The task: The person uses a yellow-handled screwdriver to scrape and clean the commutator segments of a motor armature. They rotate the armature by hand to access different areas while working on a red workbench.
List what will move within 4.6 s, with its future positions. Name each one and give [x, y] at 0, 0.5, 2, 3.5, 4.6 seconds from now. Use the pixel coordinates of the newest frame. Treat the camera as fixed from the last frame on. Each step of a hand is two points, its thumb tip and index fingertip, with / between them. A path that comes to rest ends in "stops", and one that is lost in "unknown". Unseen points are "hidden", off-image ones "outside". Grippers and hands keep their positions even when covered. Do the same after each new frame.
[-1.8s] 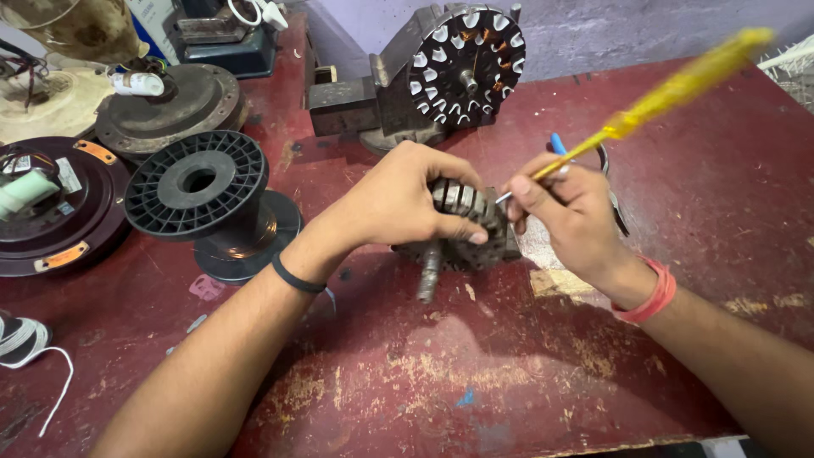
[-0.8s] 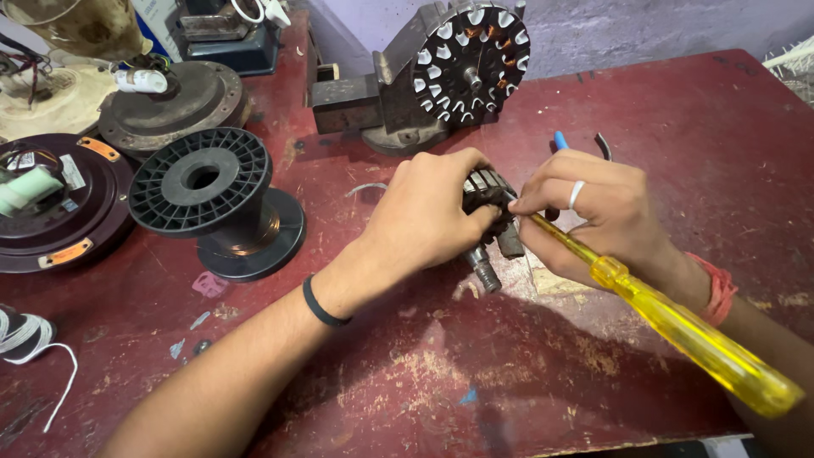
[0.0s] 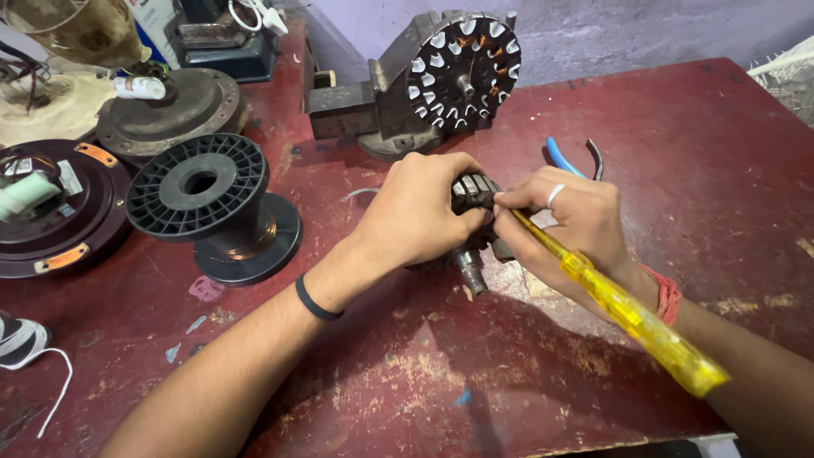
yellow-handled screwdriver: [582, 271] [628, 272] [584, 271] [633, 249] [635, 145]
left hand: [486, 211]/[479, 186] [479, 216]/[474, 184] [484, 208]/[467, 181] [475, 208]/[458, 184] [467, 257]/[462, 217]
right hand: [502, 209]/[507, 199] [525, 192]/[532, 191] [507, 212]/[531, 219] [552, 173]/[564, 156] [542, 181]/[532, 184]

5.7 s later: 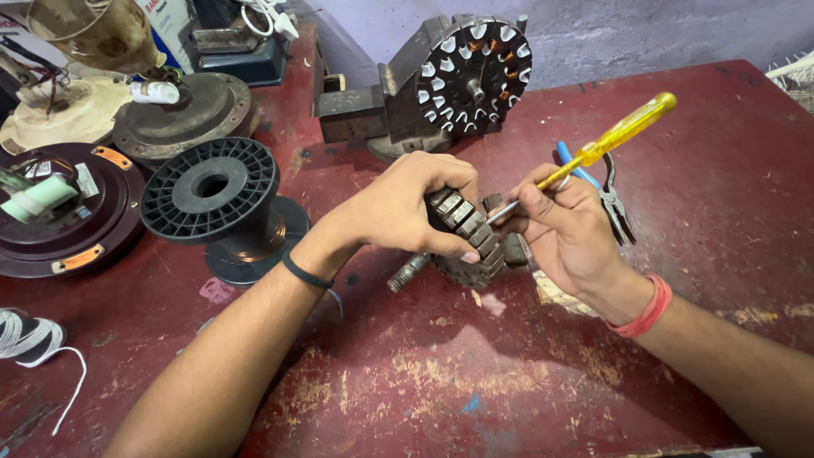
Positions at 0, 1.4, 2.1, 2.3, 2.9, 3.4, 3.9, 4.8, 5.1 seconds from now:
yellow-handled screwdriver: [588, 154] [641, 162] [602, 178] [597, 173] [579, 154] [580, 152] [576, 136] [572, 126] [551, 121]
bare slotted metal armature: [462, 237] [458, 232] [457, 230] [459, 230] [464, 235] [465, 237] [470, 239] [473, 237] [480, 238]
left hand: [467, 261]/[456, 219] [465, 252]/[444, 216] [467, 247]/[451, 211] [467, 248]/[454, 212] [470, 254]/[452, 216] [470, 259]/[483, 216] [473, 262]/[473, 218] [481, 260]/[477, 214] [484, 264]/[496, 211]
right hand: [531, 187]/[522, 190] [550, 167]/[551, 164] [524, 191]/[516, 192] [521, 191]/[512, 192] [518, 187]/[514, 191] [519, 188]/[517, 193] [517, 184]/[516, 192] [518, 176]/[522, 194] [512, 172]/[514, 194]

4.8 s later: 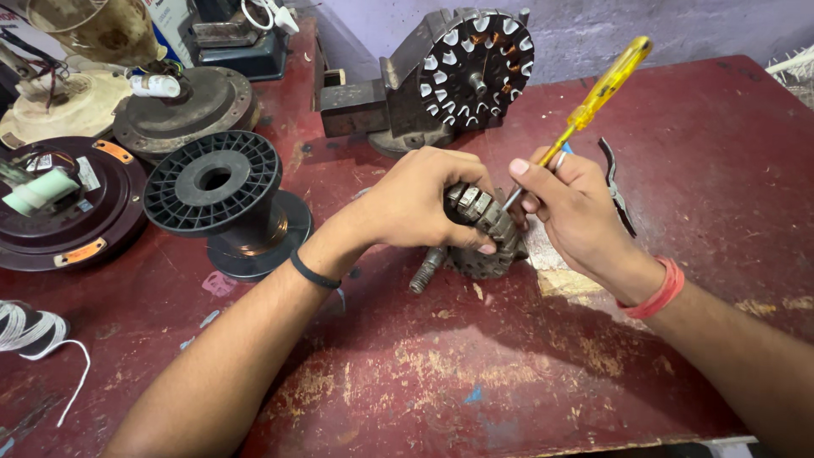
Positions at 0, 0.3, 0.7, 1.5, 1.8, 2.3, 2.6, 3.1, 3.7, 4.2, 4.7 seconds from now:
yellow-handled screwdriver: [579, 118] [557, 113] [553, 116] [544, 120] [534, 125] [699, 134] [671, 157] [658, 166] [665, 203] [640, 223] [630, 234]
bare slotted metal armature: [478, 230] [486, 231] [486, 231] [482, 229] [480, 227] [465, 217] [465, 213] [469, 213] [474, 217] [485, 209] [478, 218]
left hand: [486, 253]/[483, 207] [489, 257]/[501, 204] [486, 253]/[501, 205] [493, 247]/[501, 193] [498, 244]/[502, 191] [497, 213]/[482, 167] [497, 201]/[472, 163] [501, 205]/[474, 166] [499, 205]/[483, 172] [495, 203]/[497, 149] [489, 198]/[489, 160]
right hand: [523, 169]/[527, 187] [518, 165]/[519, 188] [520, 164]/[520, 184] [518, 163]/[516, 181] [515, 165]/[509, 183] [590, 139]/[574, 153] [551, 165]/[549, 173] [548, 169]/[541, 175] [548, 182]/[552, 185] [535, 187]/[544, 195] [526, 191]/[536, 196]

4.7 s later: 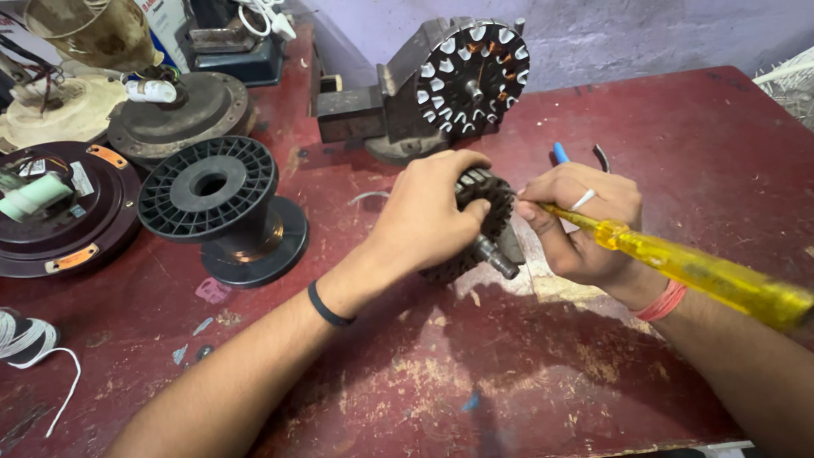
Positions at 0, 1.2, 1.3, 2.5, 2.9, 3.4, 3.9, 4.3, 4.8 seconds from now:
yellow-handled screwdriver: [623, 239] [598, 245] [607, 258] [660, 214] [645, 222] [627, 239] [593, 251] [606, 267] [702, 224]
right hand: [521, 196]/[531, 201] [509, 200]/[520, 202] [514, 205]/[523, 204] [541, 193]/[545, 198] [528, 199]/[535, 204] [516, 203]/[528, 204] [505, 201]/[515, 201] [513, 204]/[526, 212] [590, 165]/[582, 176]

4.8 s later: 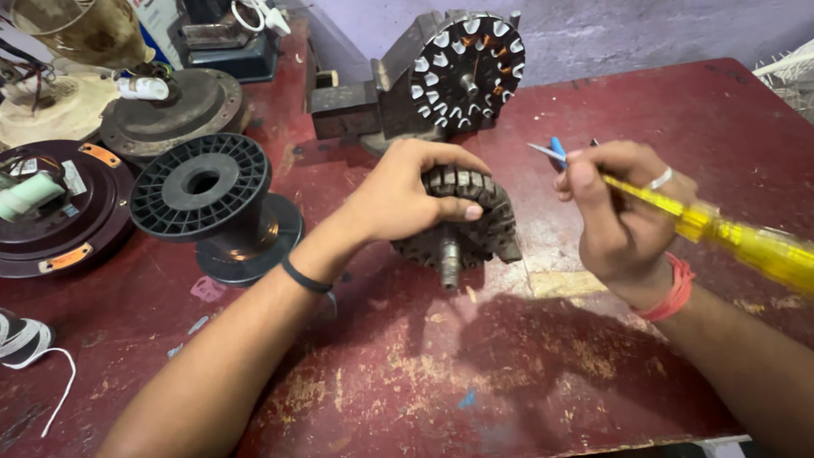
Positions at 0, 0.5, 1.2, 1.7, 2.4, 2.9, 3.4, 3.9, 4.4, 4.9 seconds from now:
yellow-handled screwdriver: [693, 220] [668, 145] [656, 217] [655, 207] [670, 271] [687, 255] [654, 274] [577, 274] [579, 272] [573, 286]
bare slotted metal armature: [455, 218] [458, 234] [453, 220] [447, 216] [472, 282] [493, 282] [470, 196] [469, 196] [468, 195] [478, 191]
left hand: [473, 214]/[483, 177] [485, 266]/[477, 202] [479, 237]/[447, 156] [452, 237]/[459, 151] [473, 293]/[529, 233] [459, 320]/[501, 274] [467, 190]/[466, 151] [471, 191]/[466, 166] [474, 193]/[467, 167] [474, 193]/[473, 155]
right hand: [582, 163]/[575, 174] [571, 159]/[554, 178] [551, 202]/[546, 189] [546, 199]/[533, 185] [559, 224]/[553, 221] [599, 180]/[598, 176] [557, 196]/[559, 190] [496, 220]/[496, 210] [498, 212]/[498, 202] [498, 210]/[501, 201]

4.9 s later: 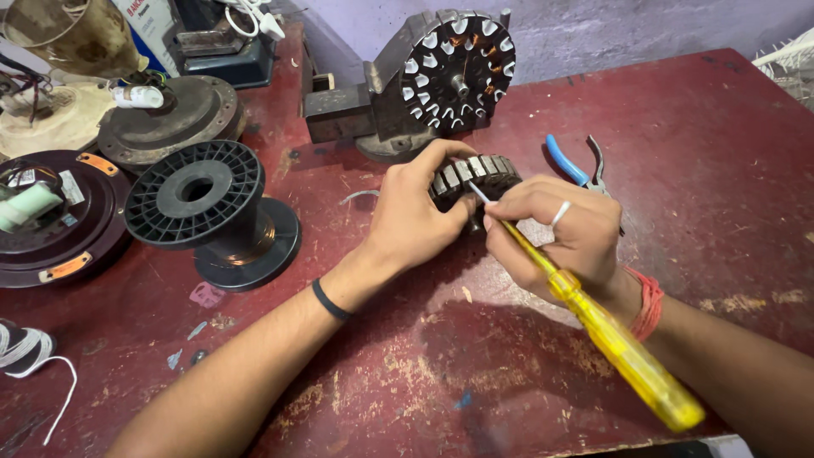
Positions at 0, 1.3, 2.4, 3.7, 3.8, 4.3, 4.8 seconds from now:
yellow-handled screwdriver: [570, 290] [604, 260] [601, 252] [590, 245] [592, 240] [589, 248] [580, 284]
bare slotted metal armature: [473, 193] [459, 198] [466, 195] [466, 194] [467, 193] [467, 194] [458, 204]
left hand: [469, 196]/[467, 157] [465, 191]/[474, 133] [474, 202]/[481, 136] [476, 197]/[482, 144] [474, 198]/[483, 145] [471, 202]/[483, 146] [439, 205]/[462, 158]
right hand: [493, 213]/[496, 204] [518, 208]/[513, 197] [505, 204]/[500, 197] [501, 195]/[500, 190] [502, 194]/[500, 188] [505, 197]/[505, 190] [503, 226]/[503, 217]

